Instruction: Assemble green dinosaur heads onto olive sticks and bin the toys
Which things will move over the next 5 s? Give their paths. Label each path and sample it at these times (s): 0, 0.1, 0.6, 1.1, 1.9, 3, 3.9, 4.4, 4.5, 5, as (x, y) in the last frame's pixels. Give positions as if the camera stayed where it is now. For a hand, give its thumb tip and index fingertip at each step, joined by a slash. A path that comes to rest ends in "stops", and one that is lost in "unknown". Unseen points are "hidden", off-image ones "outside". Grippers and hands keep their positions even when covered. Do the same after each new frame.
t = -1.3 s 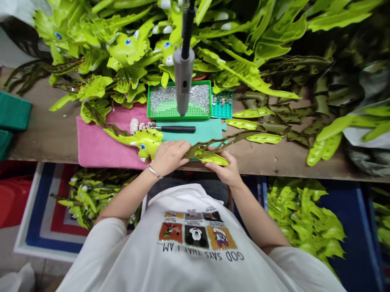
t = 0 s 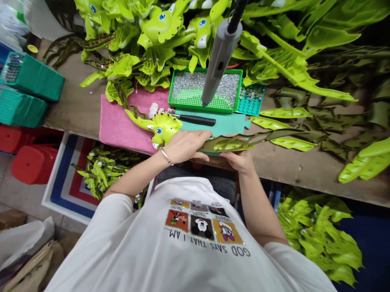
lime green curved shell piece: (285, 113) (285, 113) (285, 113) (285, 113) (217, 144) (216, 147) (222, 144) (220, 145) (220, 146) (246, 137)
left hand: (208, 159)/(206, 139) (208, 160)/(207, 138) (204, 150)/(206, 139) (204, 151)/(203, 141) (222, 132)/(205, 144) (220, 137)/(204, 143) (210, 153)/(210, 144) (204, 152)/(209, 141) (198, 149)/(206, 139) (200, 144)/(209, 127)

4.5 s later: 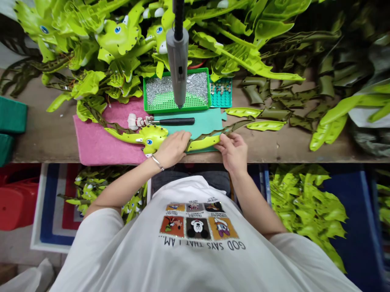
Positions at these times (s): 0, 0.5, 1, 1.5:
green dinosaur head with olive stick: (153, 138) (148, 136) (147, 128) (145, 137)
lime green curved shell piece: (203, 144) (221, 131) (217, 130) (203, 142)
left hand: (184, 151)/(190, 140) (183, 147)/(189, 128) (191, 134)/(196, 120) (164, 159)/(170, 131)
right hand: (221, 136)/(227, 136) (196, 146)/(190, 140) (193, 136)/(189, 135) (192, 150)/(185, 147)

